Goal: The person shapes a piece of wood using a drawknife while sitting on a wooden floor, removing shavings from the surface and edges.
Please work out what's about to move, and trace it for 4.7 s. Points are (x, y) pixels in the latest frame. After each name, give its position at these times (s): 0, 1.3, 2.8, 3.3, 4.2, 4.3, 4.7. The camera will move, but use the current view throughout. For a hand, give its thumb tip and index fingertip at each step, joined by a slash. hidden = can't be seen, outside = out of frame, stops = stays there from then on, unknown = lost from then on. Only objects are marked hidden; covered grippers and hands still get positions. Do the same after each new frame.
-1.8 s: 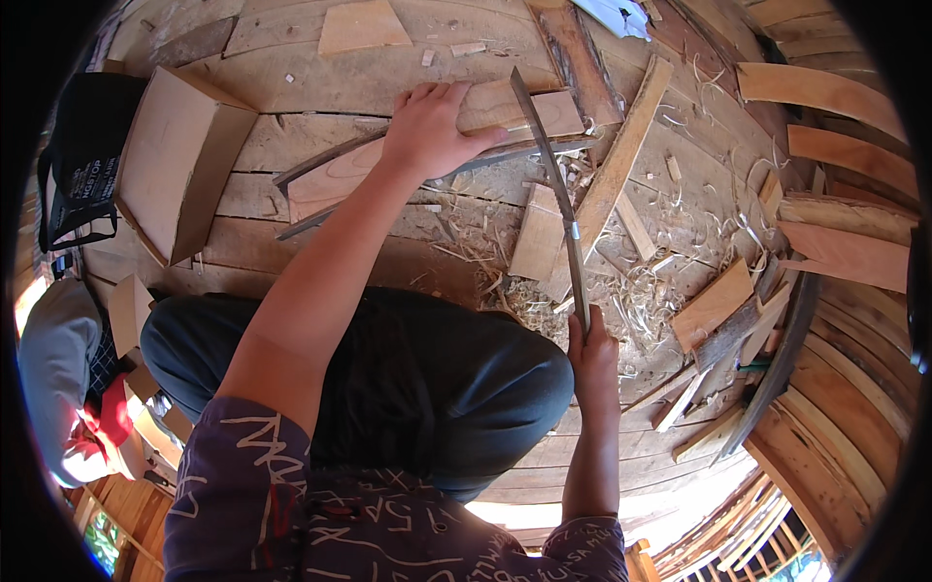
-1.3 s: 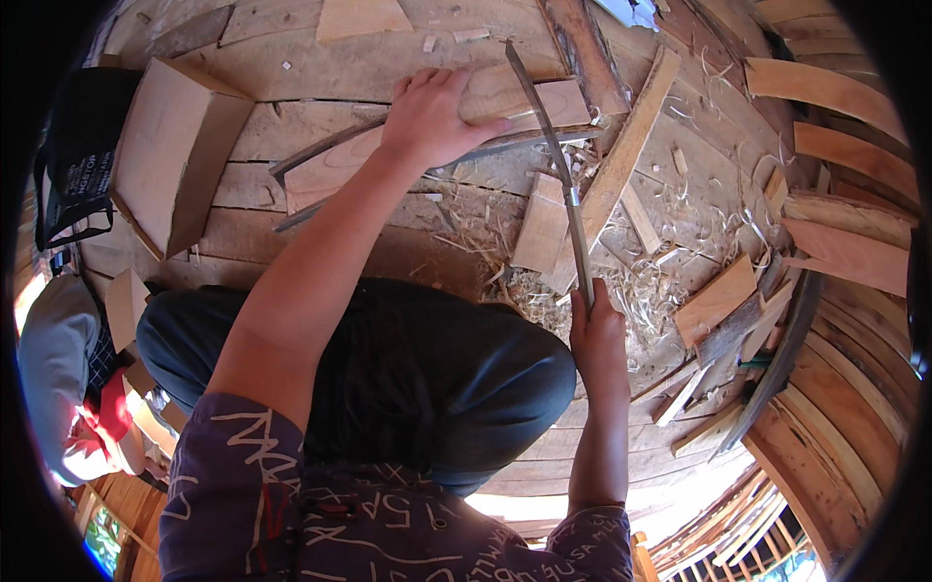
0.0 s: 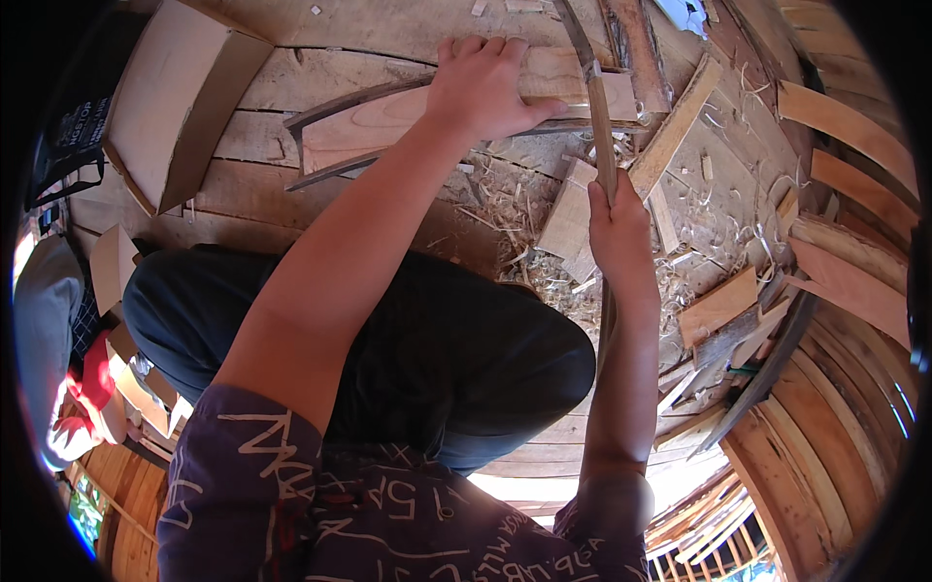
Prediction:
hand saw with long wooden handle: (594, 79) (616, 163) (619, 174) (622, 168) (616, 130) (619, 136) (617, 152)
left hand: (552, 106)/(517, 43) (553, 86)/(519, 35) (549, 80)/(515, 30) (548, 79)/(509, 32) (540, 89)/(523, 33) (540, 86)/(516, 33) (536, 95)/(520, 39)
right hand: (594, 183)/(602, 177) (606, 274)/(611, 276) (606, 283)/(611, 285) (609, 273)/(615, 277) (617, 238)/(623, 240) (617, 242)/(623, 243) (615, 259)/(621, 264)

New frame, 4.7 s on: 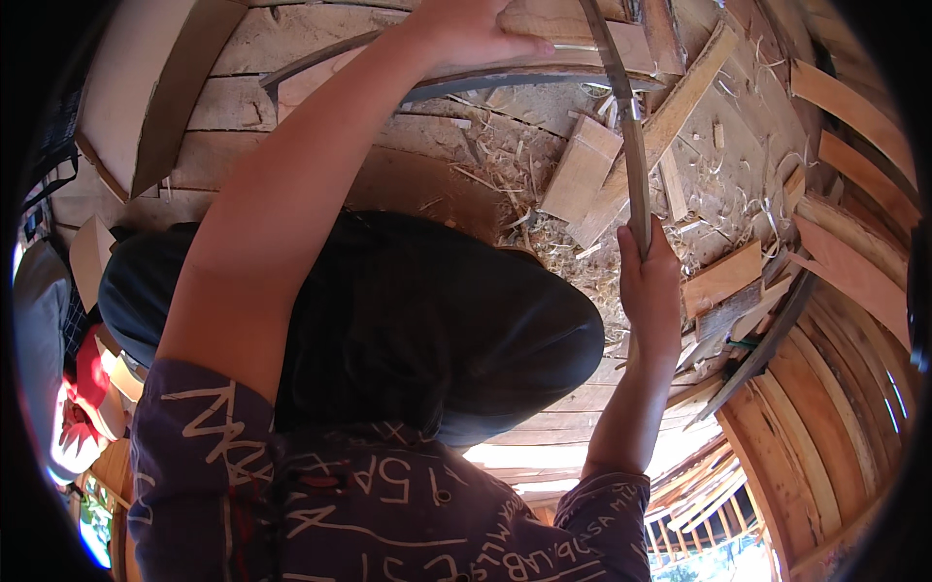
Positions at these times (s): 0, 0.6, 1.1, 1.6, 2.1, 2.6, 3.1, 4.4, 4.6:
hand saw with long wooden handle: (629, 113) (629, 103) (645, 143) (643, 157) (623, 116) (619, 119) (624, 126) (618, 90) (622, 90)
small flat wooden block: (542, 20) (542, 20) (554, 18) (559, 27) (558, 38) (558, 43) (557, 37) hidden hidden
left hand: (542, 48)/outside (546, 48)/outside (543, 33)/outside (541, 51)/outside (577, 60)/outside (572, 57)/outside (568, 51)/outside (565, 41)/outside (570, 43)/outside
right hand: (625, 227)/(630, 233) (619, 219)/(625, 222) (626, 255)/(631, 257) (628, 267)/(632, 270) (612, 222)/(616, 229) (607, 230)/(612, 236) (613, 241)/(616, 246) (611, 212)/(616, 220) (609, 205)/(612, 214)

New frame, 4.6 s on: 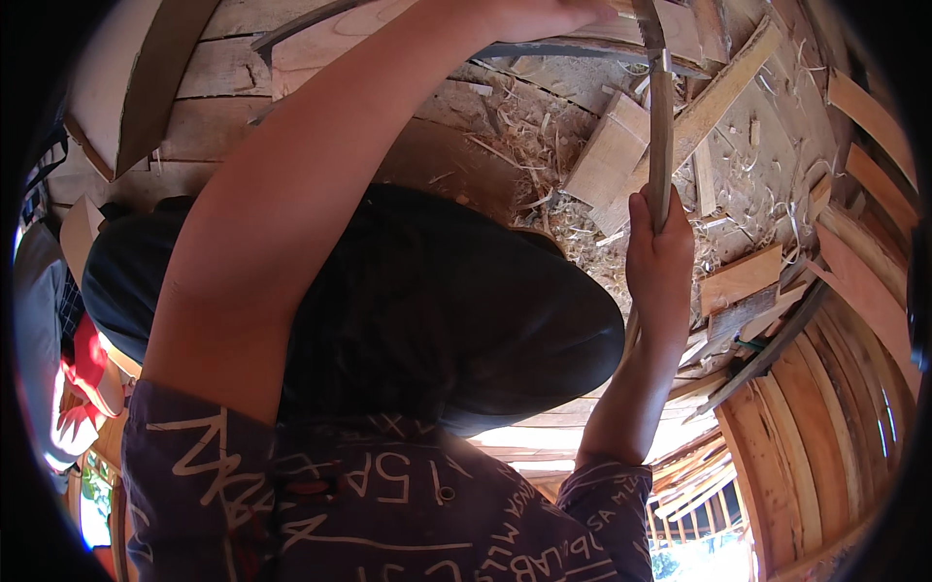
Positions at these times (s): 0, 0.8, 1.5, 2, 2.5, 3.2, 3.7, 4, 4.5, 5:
hand saw with long wooden handle: (661, 65) (652, 65) (563, 280) (532, 274) (544, 274) (622, 264) (620, 265) (627, 263) stops
small flat wooden block: hidden hidden (415, 69) (445, 145) (434, 157) (322, 158) (303, 137) (358, 85) (356, 63) (348, 39)
left hand: (607, 7)/outside outside (394, 214)/(383, 26) (428, 249)/(404, 83) (445, 231)/(444, 138) (339, 187)/(353, 171) (321, 181)/(373, 133) (376, 178)/(357, 53) (379, 168)/(331, 8) (350, 81)/(322, 33)
right hand: (639, 191)/(640, 200) (631, 200)/(632, 206) (544, 380)/(548, 379) (506, 381)/(514, 383) (507, 375)/(517, 358) (522, 363)/(520, 377) (522, 359)/(522, 375) stops

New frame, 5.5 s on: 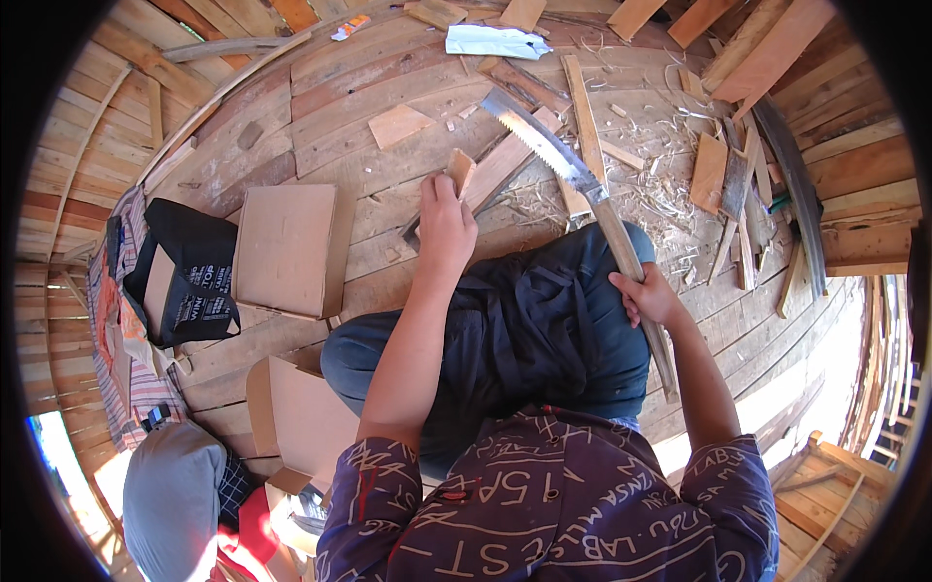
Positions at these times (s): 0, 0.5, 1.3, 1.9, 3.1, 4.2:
hand saw with long wooden handle: (599, 198) (597, 196) (588, 205) (559, 234) (545, 244) (556, 255)
small flat wooden block: (459, 180) (466, 196) (449, 182) (412, 193) (395, 209) (383, 207)
left hand: (459, 196)/(451, 183) (470, 194)/(463, 176) (450, 183)/(438, 171) (412, 190)/(399, 177) (395, 207)/(386, 190) (390, 215)/(387, 194)
right hand: (611, 276)/(627, 295) (610, 276)/(624, 294) (609, 277)/(622, 301) (598, 290)/(611, 293) (595, 291)/(601, 291) (603, 300)/(611, 299)

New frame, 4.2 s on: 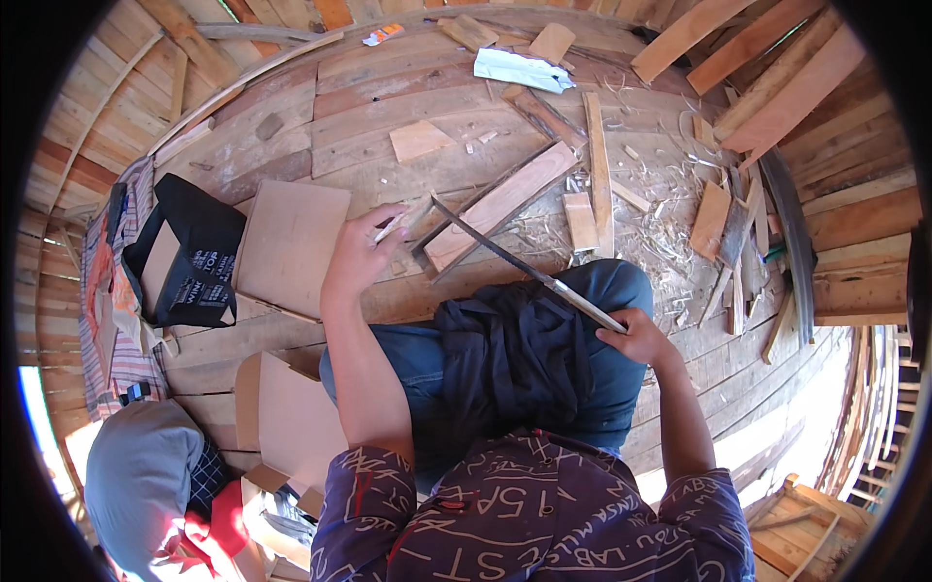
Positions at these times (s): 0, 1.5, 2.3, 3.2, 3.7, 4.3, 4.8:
hand saw with long wooden handle: (558, 287) (538, 280) (643, 208) (575, 198) (576, 197) (578, 194) (590, 207)
small flat wooden block: (400, 221) (388, 233) (507, 177) (519, 168) stops
left hand: (406, 230)/(405, 209) (373, 222)/(379, 213) (501, 169)/(495, 157) (533, 181)/(502, 154) stops
right hand: (599, 334)/(606, 333) (591, 331)/(600, 335) (655, 264)/(658, 277) (606, 240)/(611, 247) (605, 237)/(612, 245) (608, 237)/(615, 247) (621, 248)/(628, 258)

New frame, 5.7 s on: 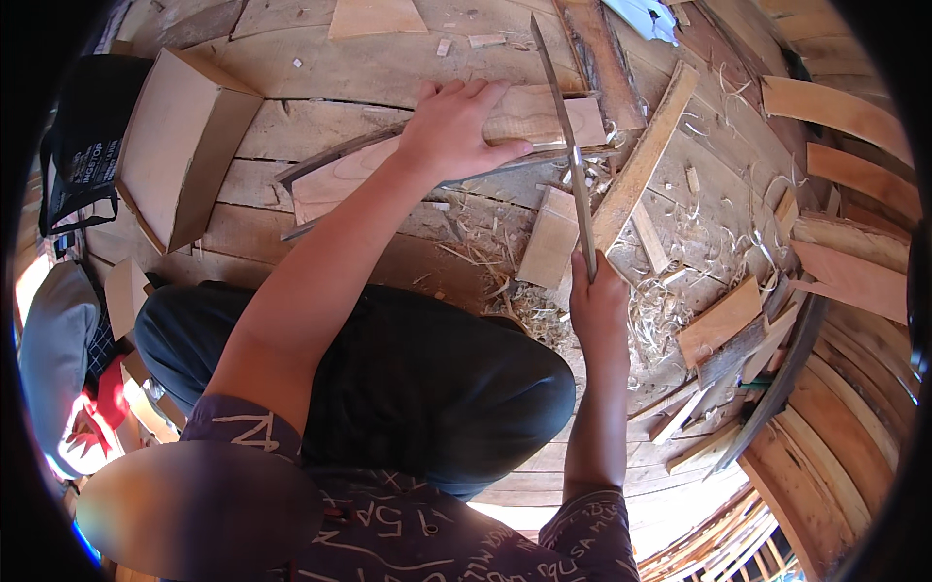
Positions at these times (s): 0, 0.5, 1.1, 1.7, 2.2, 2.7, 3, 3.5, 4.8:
hand saw with long wooden handle: (575, 159) (570, 135) (581, 173) (589, 200) (593, 223) (606, 249) (586, 143) (585, 137) (606, 205)
small flat wooden block: (517, 116) (518, 111) (515, 110) (515, 106) (513, 104) (510, 99) (521, 102) (521, 101) (515, 98)
left hand: (521, 144)/(501, 83) (523, 143)/(488, 85) (528, 141)/(488, 81) (523, 139)/(485, 78) (522, 141)/(483, 79) (521, 129)/(476, 79) (534, 136)/(485, 82) stops
right hand: (579, 255)/(583, 273) (571, 238)/(576, 250) (582, 274)/(587, 288) (588, 298)/(591, 312) (585, 314)/(586, 329) (592, 333)/(593, 347) (588, 254)/(590, 269) (587, 256)/(589, 270) (585, 304)/(587, 315)

